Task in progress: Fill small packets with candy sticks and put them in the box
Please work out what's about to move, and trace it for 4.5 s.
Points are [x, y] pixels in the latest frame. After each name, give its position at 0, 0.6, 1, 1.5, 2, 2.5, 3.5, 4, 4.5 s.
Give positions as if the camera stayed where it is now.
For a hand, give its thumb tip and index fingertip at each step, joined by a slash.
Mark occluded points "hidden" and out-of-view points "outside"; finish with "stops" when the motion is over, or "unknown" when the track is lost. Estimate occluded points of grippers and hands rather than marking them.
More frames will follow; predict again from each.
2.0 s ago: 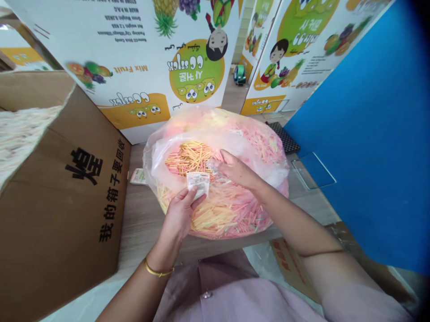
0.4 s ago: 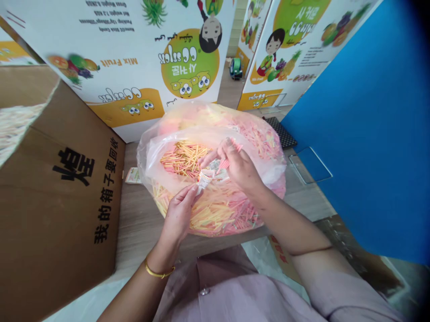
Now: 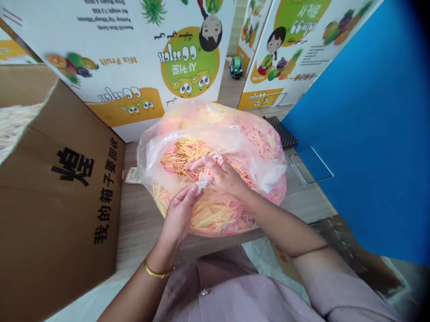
small white printed packet: [204, 182] [205, 184] [204, 184] [196, 185] [199, 183] [197, 184] [230, 138] stops
small white printed packet: hidden hidden hidden hidden hidden [215, 160] [215, 160] [217, 164] [204, 179]
bunch of pink candy sticks: [210, 170] [205, 178] [204, 187] [196, 188] [199, 185] [198, 185] hidden hidden hidden
left hand: [200, 186]/[201, 184] [200, 185]/[204, 180] [203, 187]/[206, 183] [196, 188]/[198, 182] [202, 192]/[203, 185] [206, 192]/[205, 184] [206, 193]/[206, 190] [206, 193]/[207, 190] [199, 188]/[201, 182]
right hand: [201, 156]/[193, 175] [200, 161]/[194, 172] [196, 163]/[200, 175] [196, 159]/[197, 159] [198, 167]/[188, 159] [201, 179]/[200, 180] [249, 125]/[245, 134] [223, 161]/[223, 163] [206, 174]/[214, 179]

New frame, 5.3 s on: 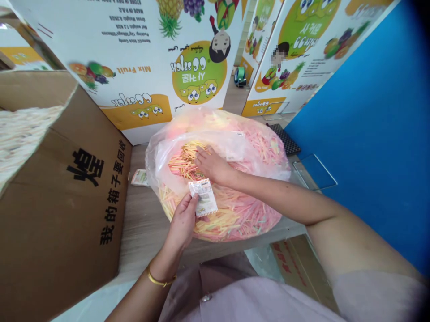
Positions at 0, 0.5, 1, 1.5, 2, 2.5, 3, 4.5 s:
small white printed packet: [203, 197] [206, 198] [202, 193] [203, 191] [203, 182] [207, 179] [212, 177] [209, 175]
bunch of yellow and pink candy sticks: hidden hidden [203, 161] [214, 161] [223, 156] [217, 169] [227, 142] [207, 166]
left hand: [204, 193]/[204, 191] [206, 195]/[208, 195] [202, 193]/[204, 191] [204, 191]/[204, 186] [204, 183]/[204, 183] [207, 183]/[208, 180] [209, 184]/[211, 182] [211, 180]/[212, 174]
right hand: [199, 166]/[195, 162] [200, 161]/[199, 158] [202, 163]/[202, 159] [207, 152]/[204, 158] [212, 157]/[214, 160] [209, 172]/[215, 174] [220, 135]/[215, 159] [202, 152]/[197, 163]

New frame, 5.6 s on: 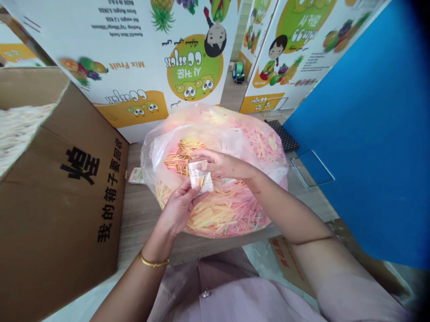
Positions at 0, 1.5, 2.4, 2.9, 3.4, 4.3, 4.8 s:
small white printed packet: [200, 177] [235, 143] hidden hidden hidden hidden hidden
small white printed packet: hidden [229, 172] [199, 184] [196, 185] [192, 181] [196, 175] [199, 177]
bunch of yellow and orange candy sticks: hidden hidden hidden hidden [206, 155] [213, 170] [207, 178]
left hand: [202, 186]/[202, 176] [206, 188]/[206, 181] [199, 182]/[199, 177] [193, 184]/[194, 180] [191, 180]/[193, 176] [197, 181]/[197, 182] [199, 182]/[199, 185]
right hand: [194, 170]/[186, 165] [237, 144]/[237, 151] [204, 170]/[209, 178] [193, 153]/[192, 152] [197, 145]/[193, 154] [205, 174]/[203, 163] [207, 182]/[205, 174]

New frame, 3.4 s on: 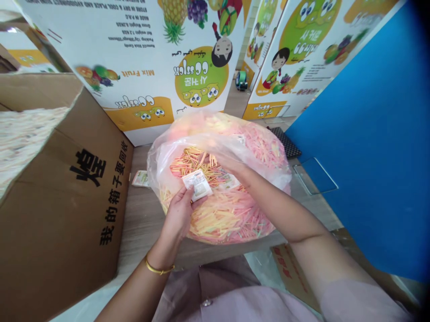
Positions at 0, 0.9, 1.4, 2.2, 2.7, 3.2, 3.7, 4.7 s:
small white printed packet: [197, 185] [201, 179] [204, 181] [209, 183] [209, 182] [211, 180] [208, 182] [198, 183]
bunch of yellow and orange candy sticks: [211, 160] [218, 175] [211, 183] [223, 151] [214, 164] [217, 161] [209, 178] [200, 186]
left hand: [196, 184]/[197, 180] [202, 185]/[202, 186] [204, 187]/[204, 189] [207, 187]/[208, 185] [208, 184]/[210, 182] [210, 182]/[212, 181] [205, 180]/[205, 179] [201, 186]/[202, 181]
right hand: [202, 150]/[198, 158] [210, 178]/[208, 168] [212, 187]/[209, 179] [216, 142]/[213, 169] [208, 151]/[196, 171] [211, 144]/[212, 160] [207, 161]/[193, 172] [202, 141]/[189, 152]

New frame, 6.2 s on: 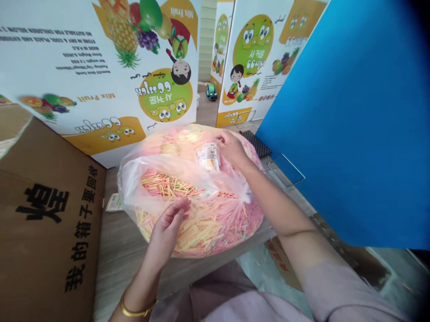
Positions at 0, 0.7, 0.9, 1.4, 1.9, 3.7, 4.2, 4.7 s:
small white printed packet: hidden [204, 183] [207, 186] [202, 187] [183, 216] [195, 220] [190, 219] [190, 220]
left hand: [186, 207]/[188, 202] [192, 215]/[194, 209] [191, 217]/[194, 210] [189, 208]/[190, 197] [182, 221]/[183, 228] [190, 223]/[196, 228] [187, 222]/[194, 223] [187, 223]/[195, 222]
right hand: [215, 139]/[213, 141] [204, 188]/[209, 181] [207, 184]/[210, 182] [204, 185]/[210, 193] [188, 196]/[192, 185] [179, 195]/[172, 190] unknown

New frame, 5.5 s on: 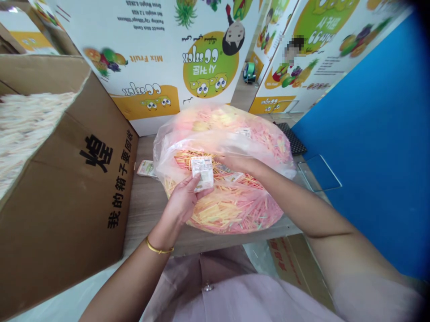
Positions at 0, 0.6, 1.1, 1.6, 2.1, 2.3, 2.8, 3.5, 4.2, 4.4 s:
small white printed packet: [202, 174] [206, 169] [207, 169] [212, 171] [212, 171] [211, 169] [212, 168] [211, 164] [205, 166] [206, 167]
bunch of pink and yellow candy sticks: [218, 161] [222, 156] [220, 165] [240, 131] [223, 153] [221, 153] [220, 151] [211, 162] [204, 170] [206, 170]
left hand: [202, 173]/[204, 170] [207, 172]/[206, 173] [208, 173]/[208, 173] [209, 176]/[212, 175] [209, 175]/[212, 173] [209, 173]/[212, 169] [209, 170]/[212, 166] [208, 164]/[210, 161] [208, 169]/[208, 164] [212, 172]/[211, 167]
right hand: [208, 157]/[208, 158] [210, 161]/[210, 162] [214, 169]/[213, 166] [233, 109]/[223, 134] [228, 124]/[218, 150] [219, 130]/[211, 155] [213, 132]/[205, 145] [206, 136]/[195, 150] [204, 151]/[203, 156] [205, 153]/[199, 151]

